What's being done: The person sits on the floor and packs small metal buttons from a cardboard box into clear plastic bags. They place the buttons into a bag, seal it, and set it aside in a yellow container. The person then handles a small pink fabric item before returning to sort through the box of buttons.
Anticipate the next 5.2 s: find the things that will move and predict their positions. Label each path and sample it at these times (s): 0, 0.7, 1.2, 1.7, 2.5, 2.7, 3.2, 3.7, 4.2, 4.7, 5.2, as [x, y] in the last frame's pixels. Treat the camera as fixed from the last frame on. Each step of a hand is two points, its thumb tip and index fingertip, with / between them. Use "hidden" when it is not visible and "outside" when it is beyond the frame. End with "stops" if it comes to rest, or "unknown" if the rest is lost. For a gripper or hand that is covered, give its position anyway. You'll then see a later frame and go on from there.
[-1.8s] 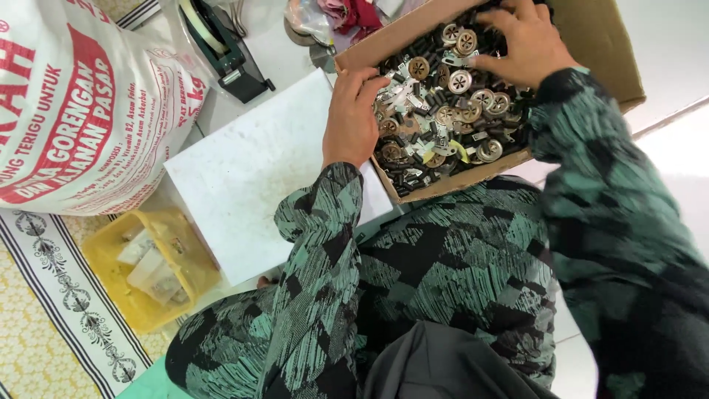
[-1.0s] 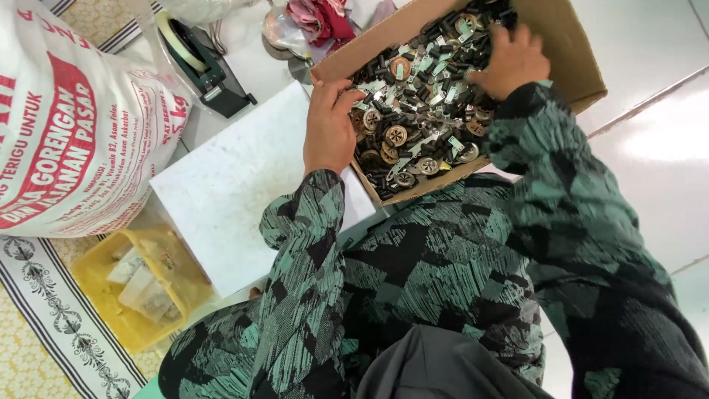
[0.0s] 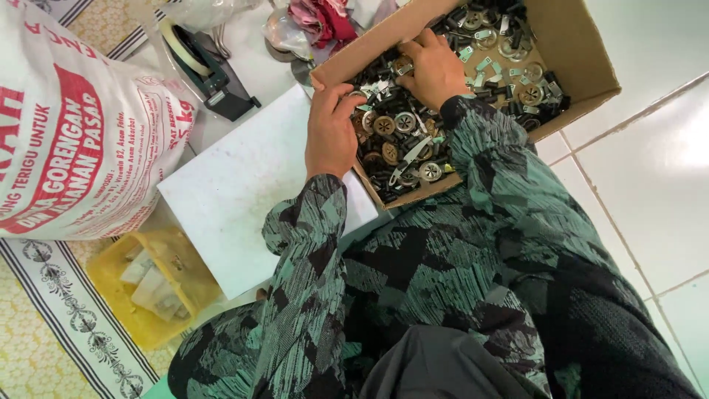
brown round button disc: [403, 68] [412, 53] [424, 46] [441, 43] [412, 53] [412, 53] hidden hidden hidden hidden hidden
left hand: [340, 113]/[361, 100] [342, 114]/[361, 101] [341, 116]/[361, 100] [340, 115]/[361, 102] [339, 117]/[362, 103] [340, 116]/[362, 101] [345, 111]/[363, 100] [343, 111]/[362, 99] [343, 111]/[361, 100] [344, 112]/[363, 99] [372, 125]/[382, 109]
right hand: [399, 79]/[404, 44] [416, 64]/[415, 33] [439, 40]/[427, 21] [450, 25]/[443, 44] [392, 174]/[361, 126] [427, 103]/[407, 73] [425, 147]/[405, 139] [401, 118]/[393, 92] [424, 83]/[417, 72] [417, 130]/[405, 125] [473, 87]/[469, 88]

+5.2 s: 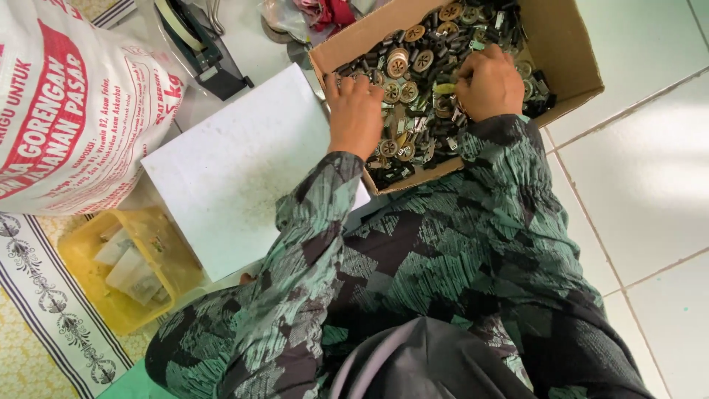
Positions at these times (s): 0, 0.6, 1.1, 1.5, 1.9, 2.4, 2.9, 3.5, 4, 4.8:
left hand: [367, 111]/[378, 96] [375, 138]/[373, 140] [374, 138]/[376, 130] [384, 148]/[405, 131] [379, 141]/[390, 138] [374, 131]/[386, 137] [376, 125]/[398, 103] [378, 126]/[387, 132] [383, 117]/[387, 112] [384, 109]/[393, 94]
right hand: [467, 79]/[463, 80] [474, 68]/[469, 65] [439, 95]/[437, 93] [487, 82]/[484, 79] [496, 80]/[490, 78] [477, 70]/[475, 66] [435, 88]/[435, 89] [482, 67]/[482, 47] [405, 105]/[408, 95] [407, 109]/[413, 105]

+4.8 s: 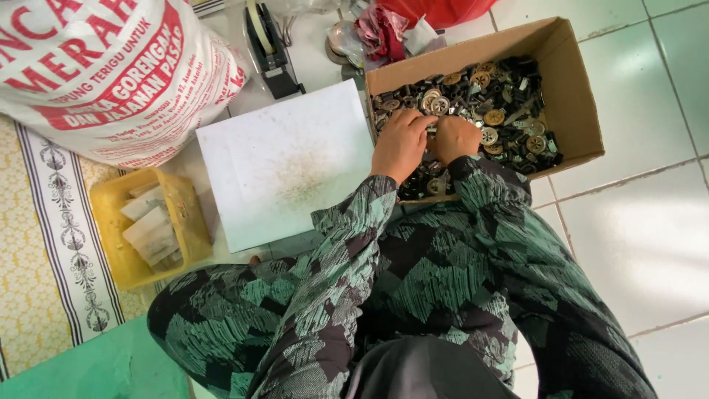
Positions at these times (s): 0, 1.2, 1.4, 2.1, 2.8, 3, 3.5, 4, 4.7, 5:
flat silver metal lever: hidden hidden hidden hidden [464, 113] [450, 119] [341, 156] [277, 179] [281, 175] [284, 175]
flat silver metal lever: hidden hidden hidden hidden hidden hidden [431, 120] [297, 181] [286, 173] [289, 174]
left hand: [423, 130]/[432, 119] [407, 144]/[408, 149] [406, 144]/[406, 149] [421, 151]/[422, 152] [424, 139]/[425, 131] [445, 122]/[443, 116] [338, 160]/[344, 150] [275, 183]/[268, 165] [281, 186]/[272, 170] [279, 182]/[269, 160]
right hand: [437, 139]/[443, 136] [466, 144]/[462, 135] [449, 143]/[443, 131] [444, 127]/[445, 120] [457, 126]/[461, 125] [443, 135]/[446, 133] [446, 126]/[432, 118] [296, 179]/[291, 170] [294, 185]/[287, 166] [296, 190]/[290, 159]

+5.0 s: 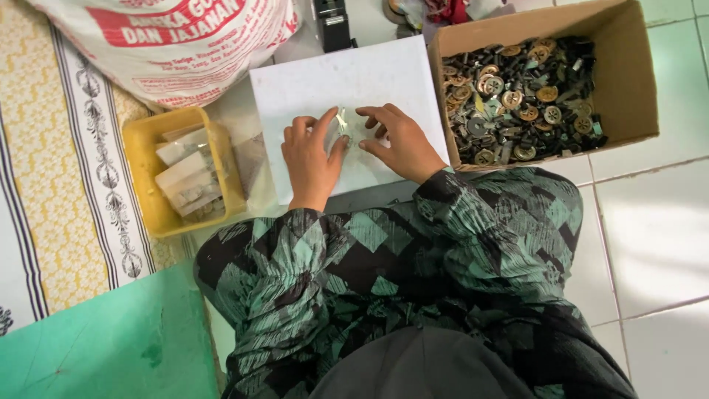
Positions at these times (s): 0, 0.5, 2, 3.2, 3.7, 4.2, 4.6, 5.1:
flat silver metal lever: hidden hidden hidden hidden [497, 87] [415, 113] [319, 130] [320, 136]
flat silver metal lever: hidden hidden hidden [491, 106] [519, 90] [495, 93] [343, 140] [333, 132]
left hand: [343, 136]/[336, 112] [476, 114]/[484, 83] [456, 128]/[456, 127] [458, 138]/[455, 129] [501, 89]/[503, 75] [414, 119]/[414, 97] [316, 138]/[311, 117] [313, 140]/[309, 122]
right hand: [363, 143]/[359, 113] [516, 93]/[506, 83] [478, 119]/[487, 115] [498, 108]/[501, 103] [522, 88]/[523, 85] [504, 90]/[502, 82] [349, 132]/[344, 119] [337, 129]/[332, 116]

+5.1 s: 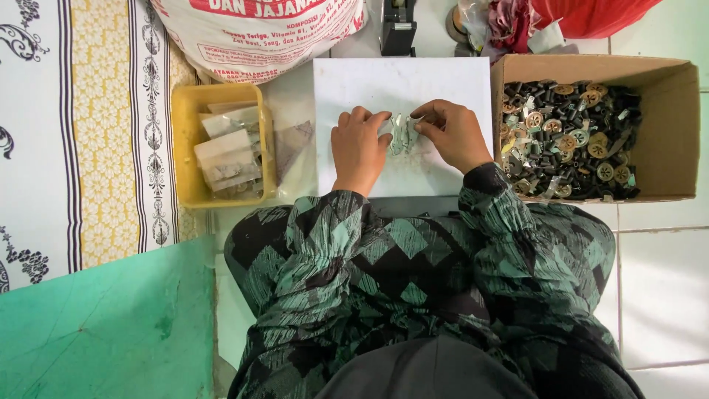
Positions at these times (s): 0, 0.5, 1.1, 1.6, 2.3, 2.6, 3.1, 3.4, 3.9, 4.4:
flat silver metal lever: hidden hidden hidden hidden [518, 107] [519, 108] [527, 100] [532, 97] [544, 104] [402, 103]
flat silver metal lever: hidden hidden hidden hidden hidden hidden [559, 112] [549, 105] [564, 102] [447, 107]
left hand: [387, 135]/[386, 118] [394, 150]/[388, 122] [540, 130]/[547, 107] [495, 137]/[499, 138] [508, 135]/[508, 130] [510, 128]/[521, 115] [532, 109]/[529, 101] [541, 110]/[540, 102] [551, 108]/[555, 97] [420, 107]/[424, 83]
right hand: [417, 129]/[415, 116] [423, 135]/[420, 116] [571, 120]/[569, 113] [508, 160]/[521, 148] [527, 148]/[531, 136] [532, 149]/[529, 152] [553, 117]/[563, 104] [554, 110]/[555, 105] [563, 106]/[561, 105] [452, 110]/[451, 109]

